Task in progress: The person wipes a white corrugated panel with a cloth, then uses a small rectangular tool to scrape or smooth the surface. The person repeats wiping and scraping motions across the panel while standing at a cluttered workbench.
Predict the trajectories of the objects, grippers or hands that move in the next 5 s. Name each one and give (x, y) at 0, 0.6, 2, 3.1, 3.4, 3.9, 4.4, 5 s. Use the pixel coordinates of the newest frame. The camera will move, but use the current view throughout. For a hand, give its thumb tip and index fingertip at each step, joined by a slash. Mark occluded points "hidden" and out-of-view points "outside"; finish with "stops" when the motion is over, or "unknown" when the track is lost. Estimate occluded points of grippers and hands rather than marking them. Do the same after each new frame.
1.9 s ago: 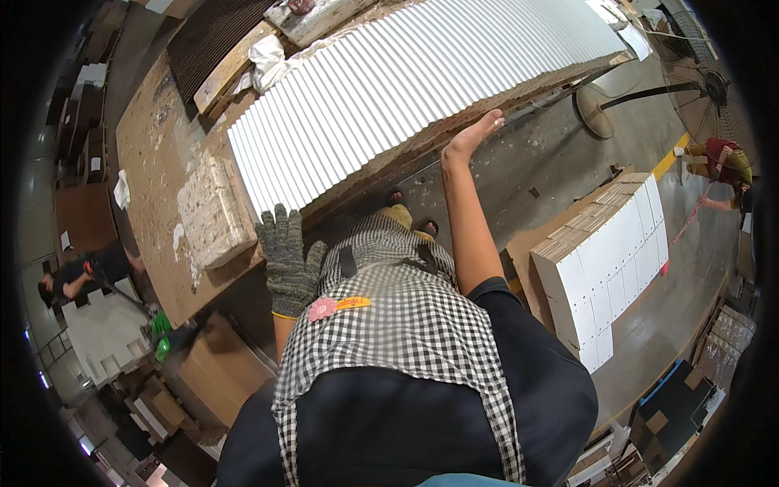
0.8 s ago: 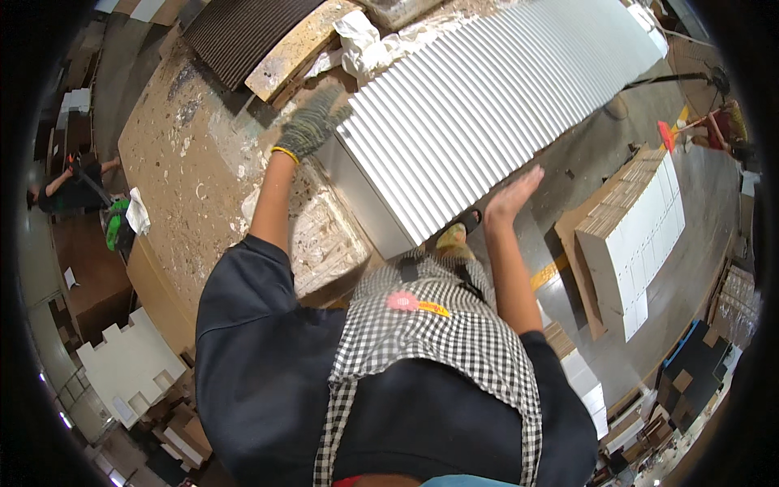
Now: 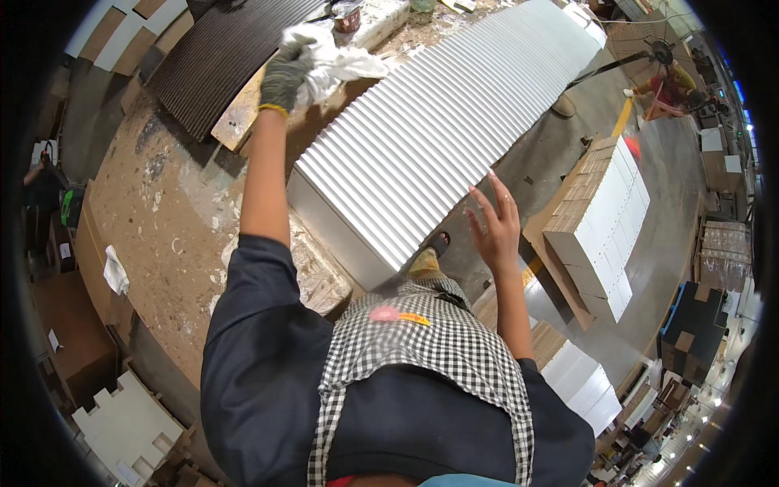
white cloth rag: (324, 61) (384, 235) (402, 114) (449, 131) (376, 62) (507, 172) (418, 65) (467, 113)
left hand: (314, 63)/(315, 47) (316, 300)/(320, 269) (373, 189)/(344, 173) (373, 79)/(372, 68) (377, 77)/(365, 57) (393, 82)/(383, 81) (388, 80)/(382, 82) (383, 86)/(375, 85)
right hand: (474, 205)/(485, 181) (401, 212)/(404, 178) (405, 159)/(414, 129) (462, 142)/(464, 127) (387, 66)/(386, 64) (511, 171)/(511, 157) (387, 68)/(397, 54) (463, 124)/(468, 107)

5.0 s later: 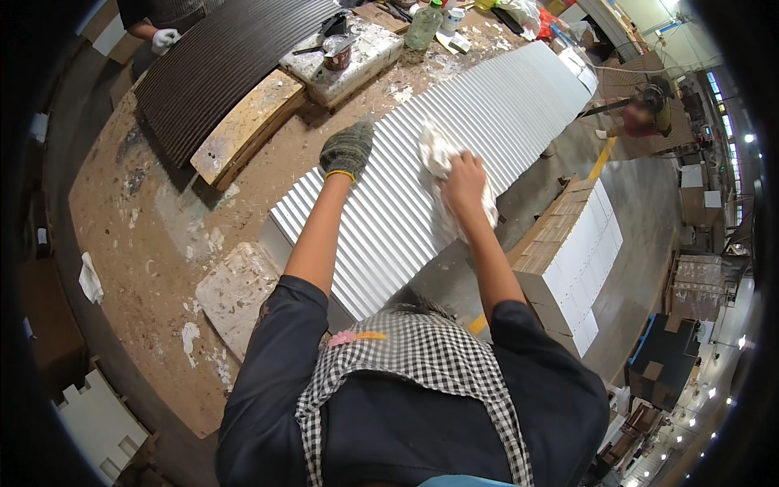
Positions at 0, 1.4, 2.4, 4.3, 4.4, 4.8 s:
white cloth rag: (448, 170) (436, 103) (409, 108) (455, 110) (451, 98) (486, 151)
left hand: (368, 130)/(360, 126) (358, 132)/(347, 126) (363, 129)/(353, 126) (407, 102)/(398, 100) stops
right hand: (442, 178)/(449, 162) (404, 87)/(406, 82) (407, 96)/(409, 90) (448, 124)/(456, 101) (440, 110)/(446, 90) (481, 160)/(483, 141)

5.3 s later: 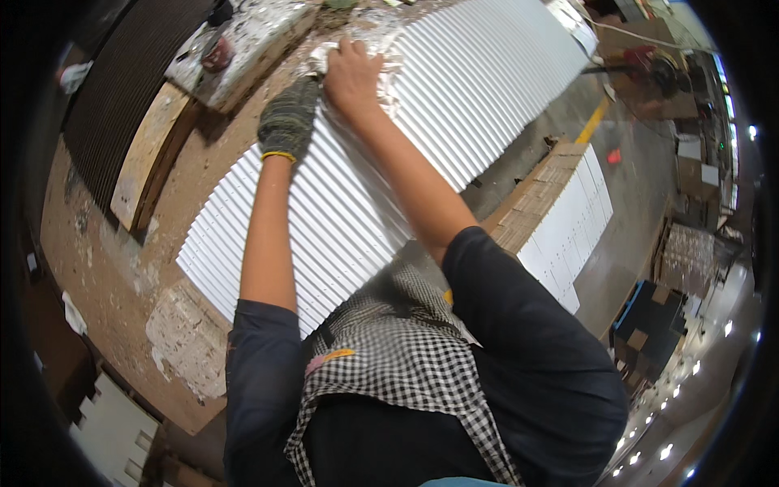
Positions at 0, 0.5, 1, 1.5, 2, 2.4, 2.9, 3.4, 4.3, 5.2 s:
white cloth rag: (365, 71) (476, 274) (439, 67) (417, 28) (498, 87) (450, 31) (510, 76) (489, 62) (486, 32) (556, 64)
left hand: (309, 99)/(311, 82) (312, 83)/(309, 72) (307, 95)/(299, 87) (275, 106)/(276, 97) (283, 105)/(276, 99) (287, 95)/(282, 92) (289, 99)/(280, 98) (278, 105)/(273, 97) (405, 159)/(411, 137) (447, 184)/(436, 159)
right hand: (338, 74)/(335, 59) (479, 244)/(483, 231) (399, 78)/(425, 47) (406, 55)/(404, 30) (499, 88)/(504, 75) (438, 22)/(435, 11) (503, 64)/(505, 59) (482, 48)/(484, 42) (451, 11)/(454, 0) (564, 47)/(576, 42)

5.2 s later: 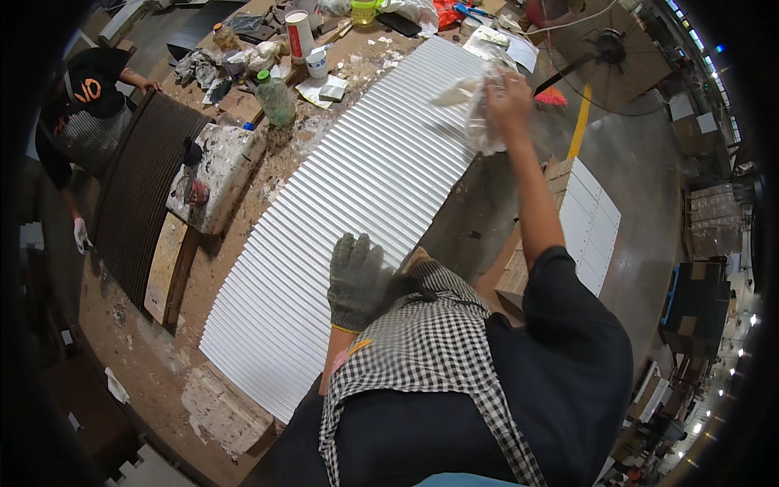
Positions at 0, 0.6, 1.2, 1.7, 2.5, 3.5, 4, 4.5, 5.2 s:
white cloth rag: (482, 112) (401, 69) (508, 93) (393, 62) (502, 83) (383, 125) (347, 206) (271, 197) (321, 180)
left hand: (390, 268)/(379, 249) (381, 271)/(376, 257) (376, 278)/(367, 263) (370, 283)/(359, 265) (362, 281)/(357, 261) (357, 305)/(339, 297) (327, 360)/(308, 364) (285, 410)/(287, 420) (300, 408)/(302, 417)
right hand: (482, 91)/(497, 78) (379, 77)/(378, 76) (507, 82)/(509, 75) (388, 54)/(385, 55) (498, 79)/(503, 64) (371, 148)/(363, 129) (348, 183)/(338, 180) (249, 199)/(249, 186) (327, 183)/(313, 168)

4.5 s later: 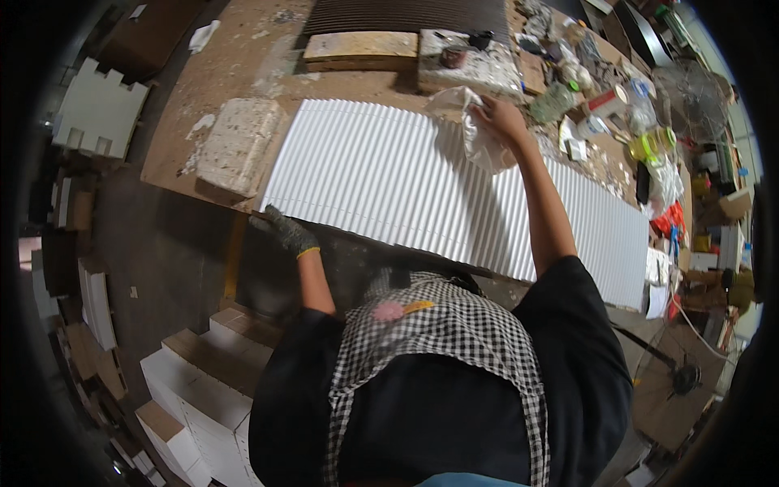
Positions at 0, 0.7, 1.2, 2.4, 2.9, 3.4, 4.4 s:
white cloth rag: (481, 130) (511, 172) (510, 170) (514, 174) (514, 175) (582, 325) (523, 276)
left hand: (271, 207)/(257, 212) (284, 221)/(268, 226) (257, 184)/(226, 192) (316, 109)/(317, 99) (368, 142)/(357, 113) (413, 114)/(420, 117) (465, 224)/(497, 185)
right hand: (474, 111)/(481, 106) (508, 177)/(516, 160) (510, 176)/(517, 160) (507, 179)/(517, 166) (514, 176)/(522, 168) (600, 334)/(596, 317) (546, 284)/(538, 266)

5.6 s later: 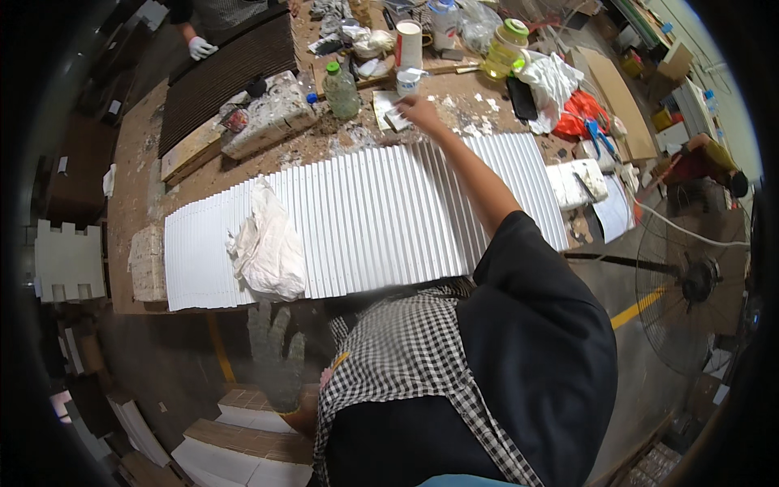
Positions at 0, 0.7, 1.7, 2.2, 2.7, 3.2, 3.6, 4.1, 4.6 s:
small white rectangular scraper block: (397, 119) (397, 119) (389, 102) (386, 94) (379, 97) (387, 94) (377, 104) (362, 136) (528, 161)
thin white spatula stick: hidden hidden (429, 84) (414, 78) (400, 88) (418, 78) (414, 76) stops
left hand: (299, 332)/(284, 306) (386, 159)/(394, 146) (405, 132)/(410, 125) (386, 110)/(376, 93) (378, 113)/(366, 95) (384, 115)/(371, 92) (375, 121)/(363, 101) (363, 156)/(348, 133) (339, 215)/(322, 183)
right hand: (398, 107)/(398, 104) (431, 73)/(429, 71) (444, 92)/(446, 95) (438, 92)/(436, 92) (428, 101)/(422, 95) (439, 94)/(436, 93) (430, 85)/(431, 86) (410, 137)/(405, 126) (523, 176)/(525, 158)

